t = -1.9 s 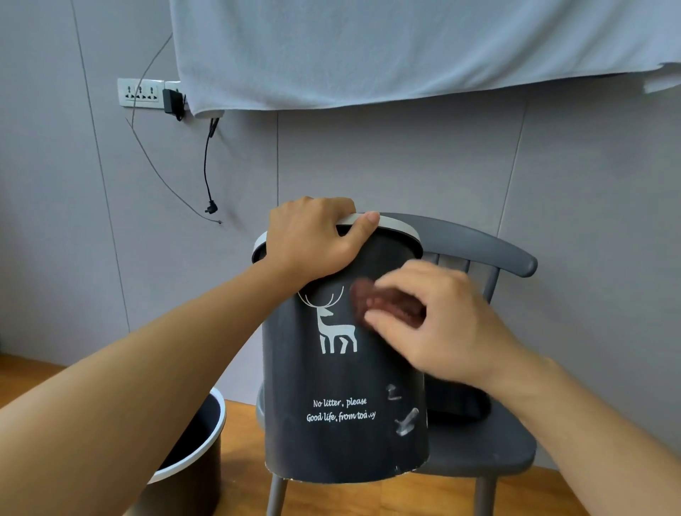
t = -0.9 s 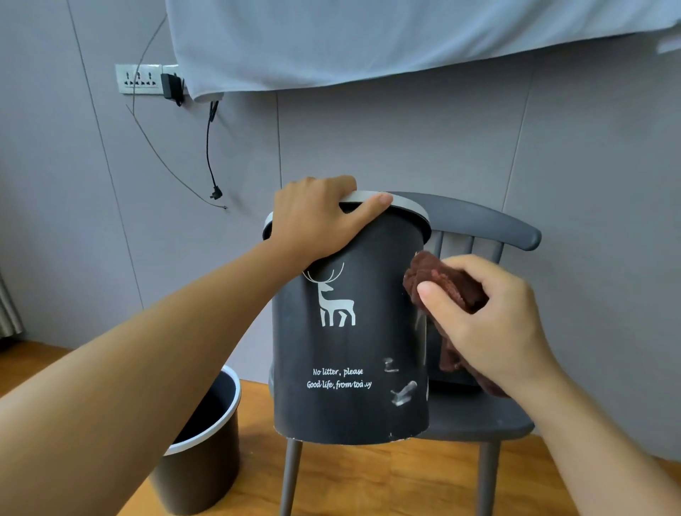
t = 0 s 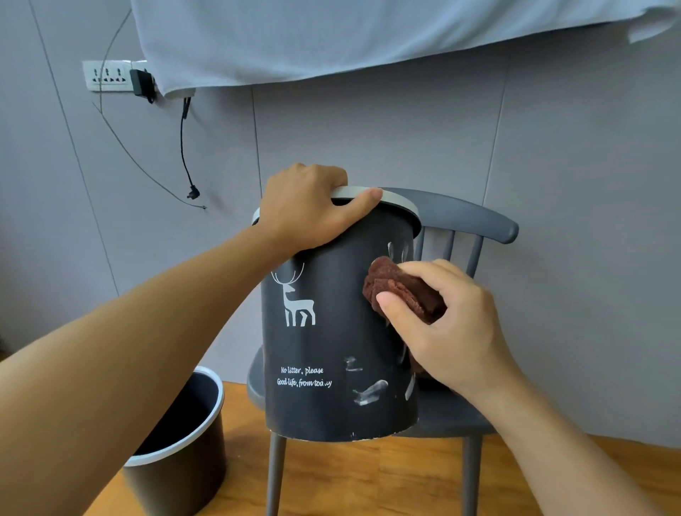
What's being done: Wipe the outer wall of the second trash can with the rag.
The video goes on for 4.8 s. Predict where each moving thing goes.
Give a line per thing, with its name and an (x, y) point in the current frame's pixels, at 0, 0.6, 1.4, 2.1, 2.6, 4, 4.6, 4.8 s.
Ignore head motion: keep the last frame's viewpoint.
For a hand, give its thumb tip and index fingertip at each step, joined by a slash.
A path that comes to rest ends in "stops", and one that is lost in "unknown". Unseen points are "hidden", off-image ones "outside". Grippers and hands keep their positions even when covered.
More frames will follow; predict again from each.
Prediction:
black trash can with deer print: (339, 317) (336, 310) (331, 308) (331, 306) (330, 306) (333, 321) stops
brown rag: (400, 289) (369, 343) (389, 379) (386, 396) (382, 396) (450, 272) stops
left hand: (374, 188)/(318, 202) (371, 185)/(315, 198) (363, 183)/(308, 196) (360, 183)/(305, 196) (356, 183)/(301, 197) (343, 185)/(319, 209) (360, 186)/(333, 195) (383, 191)/(327, 199)
right hand: (385, 294)/(387, 273) (358, 356)/(358, 341) (377, 389)/(377, 372) (372, 413)/(372, 394) (369, 412)/(365, 396) (428, 267)/(429, 258) (432, 269)/(428, 249) (427, 274)/(429, 256)

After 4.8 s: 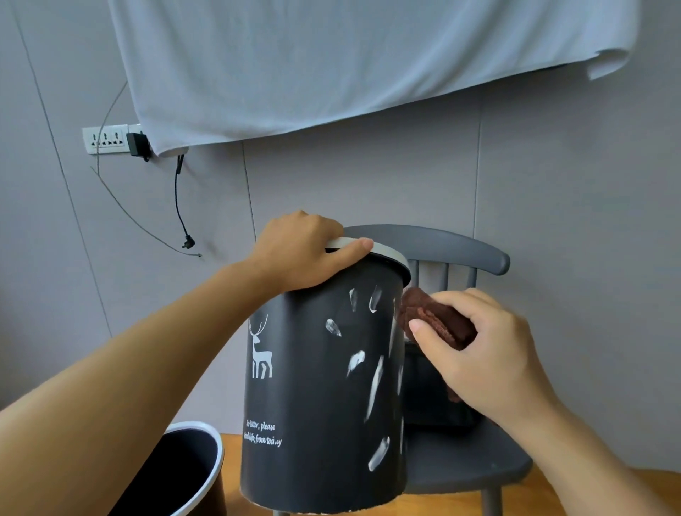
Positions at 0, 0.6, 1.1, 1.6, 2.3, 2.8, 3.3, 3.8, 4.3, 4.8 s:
brown rag: (436, 317) (424, 306) (381, 301) (384, 290) (370, 286) (349, 332) (363, 293) (347, 353) (344, 335) (346, 342)
left hand: (368, 240)/(313, 251) (352, 238)/(300, 259) (339, 239)/(290, 262) (338, 238)/(288, 261) (338, 240)/(289, 264) (337, 238)/(289, 265) (346, 238)/(298, 263) (351, 235)/(300, 261) stops
right hand: (417, 324)/(418, 303) (404, 312)/(409, 293) (368, 311)/(370, 295) (366, 298)/(377, 292) (351, 291)/(366, 285) (332, 343)/(343, 332) (347, 300)/(354, 290) (331, 360)/(340, 350) (327, 345)/(335, 336) (330, 352)/(337, 340)

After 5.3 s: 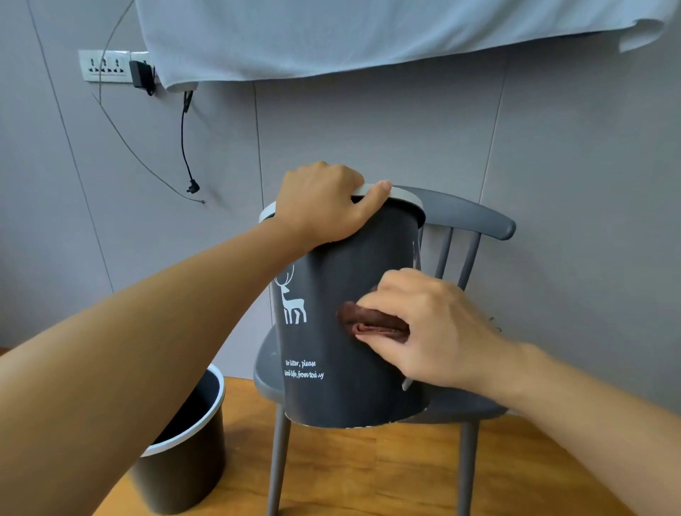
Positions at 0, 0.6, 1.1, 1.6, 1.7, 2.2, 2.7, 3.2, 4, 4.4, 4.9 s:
black trash can with deer print: (345, 309) (346, 307) (343, 308) (365, 313) (364, 312) (363, 316) (364, 314) (362, 313) (362, 314) (360, 311) (357, 309)
brown rag: (372, 321) (452, 275) (442, 295) (458, 288) (453, 287) (396, 258) (399, 268) (391, 318) (405, 282) (397, 414) (406, 391)
left hand: (382, 181)/(332, 199) (364, 179)/(325, 199) (358, 178)/(333, 192) (388, 185)/(335, 202) (385, 184)/(335, 203) (391, 187)/(337, 206) (393, 186)/(340, 206) (388, 186)/(332, 204) (393, 187)/(335, 204) (387, 186)/(330, 203) (383, 186)/(326, 200)
right hand: (358, 335)/(357, 319) (427, 275)/(431, 268) (426, 291)/(426, 271) (433, 281)/(443, 267) (424, 282)/(437, 265) (374, 270)/(400, 242) (384, 274)/(392, 238) (385, 325)/(376, 324) (387, 275)/(374, 261) (395, 418)/(384, 418) (401, 395)/(382, 388)

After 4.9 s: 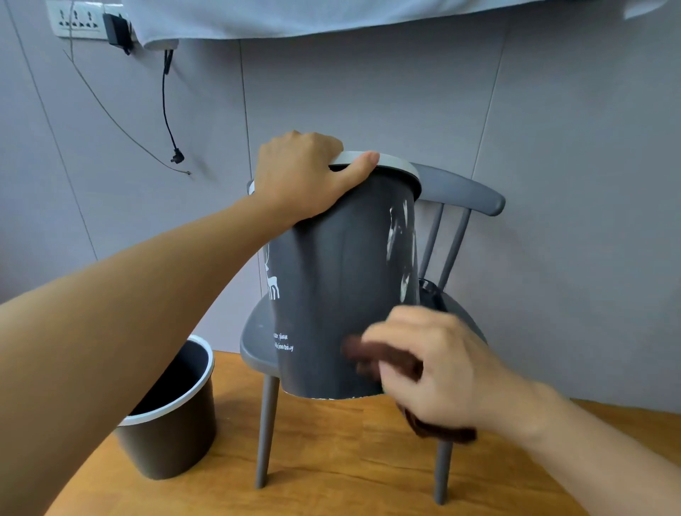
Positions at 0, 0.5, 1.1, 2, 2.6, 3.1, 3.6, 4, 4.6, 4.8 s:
black trash can with deer print: (340, 279) (340, 275) (345, 277) (345, 276) (343, 277) (334, 277) (329, 275) (330, 276) (337, 283) (354, 282)
brown rag: (385, 357) (401, 349) (409, 397) (404, 368) (408, 318) (436, 334) (432, 333) (389, 363) (454, 326) (466, 308)
left hand: (369, 152)/(310, 166) (367, 151)/(309, 166) (373, 153)/(315, 165) (372, 153)/(315, 165) (372, 153)/(313, 167) (346, 150)/(294, 171) (335, 146)/(333, 152) (358, 151)/(328, 161) (383, 152)/(326, 163) (391, 152)/(334, 164)
right hand: (380, 362)/(362, 355) (394, 351)/(375, 339) (399, 395)/(378, 388) (394, 369)/(374, 359) (386, 266)/(373, 253) (403, 277)/(405, 267) (402, 277)/(399, 258) (378, 367)/(357, 365) (420, 277)/(433, 251) (455, 241)/(460, 243)

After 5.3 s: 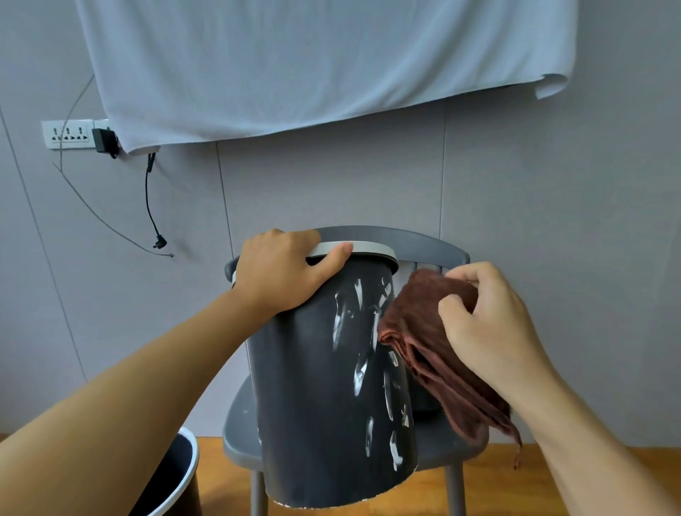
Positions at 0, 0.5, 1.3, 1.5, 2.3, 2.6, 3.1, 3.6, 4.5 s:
black trash can with deer print: (330, 375) (324, 375) (326, 379) (326, 381) (320, 380) (324, 387) (321, 385) (321, 380) (321, 372)
brown rag: (436, 351) (386, 351) (390, 304) (385, 308) (377, 343) (390, 297) (367, 314) (359, 332) (389, 353)
left hand: (344, 244)/(294, 264) (338, 243)/(288, 265) (338, 243)/(288, 265) (335, 244)/(289, 269) (329, 244)/(282, 269) (336, 246)/(288, 272) (338, 245)/(292, 270) (331, 242)/(283, 266) (327, 239)/(280, 263)
right hand: (449, 296)/(445, 281) (357, 350)/(362, 323) (364, 296)/(362, 266) (362, 300)/(360, 270) (354, 334)/(342, 310) (367, 289)/(360, 266) (345, 307)/(336, 289) (334, 327)/(322, 311) (358, 349)/(351, 330)

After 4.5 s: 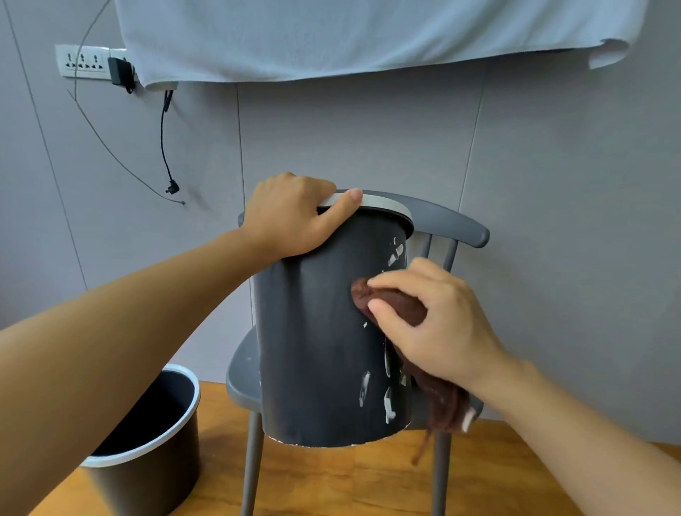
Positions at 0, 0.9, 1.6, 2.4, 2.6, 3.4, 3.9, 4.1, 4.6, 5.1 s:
black trash can with deer print: (332, 323) (322, 317) (323, 310) (317, 309) (317, 310) (307, 317) (348, 327) stops
brown rag: (404, 311) (384, 375) (409, 407) (411, 436) (441, 431) (429, 396) (445, 347) (452, 310) (405, 290) (409, 286)
left hand: (352, 190)/(301, 210) (342, 188)/(293, 206) (335, 185)/(286, 205) (324, 185)/(277, 206) (319, 187)/(276, 207) (327, 189)/(322, 195) (372, 193)/(328, 211) (375, 191)/(334, 214) (374, 188)/(338, 214) (380, 191)/(343, 216)
right hand: (374, 304)/(368, 285) (350, 372)/(336, 353) (374, 399)/(363, 384) (368, 427)/(352, 412) (406, 363)/(399, 340) (404, 354)/(401, 327) (431, 270)/(431, 248) (427, 229)/(428, 215) (379, 270)/(369, 252) (389, 267)/(374, 255)

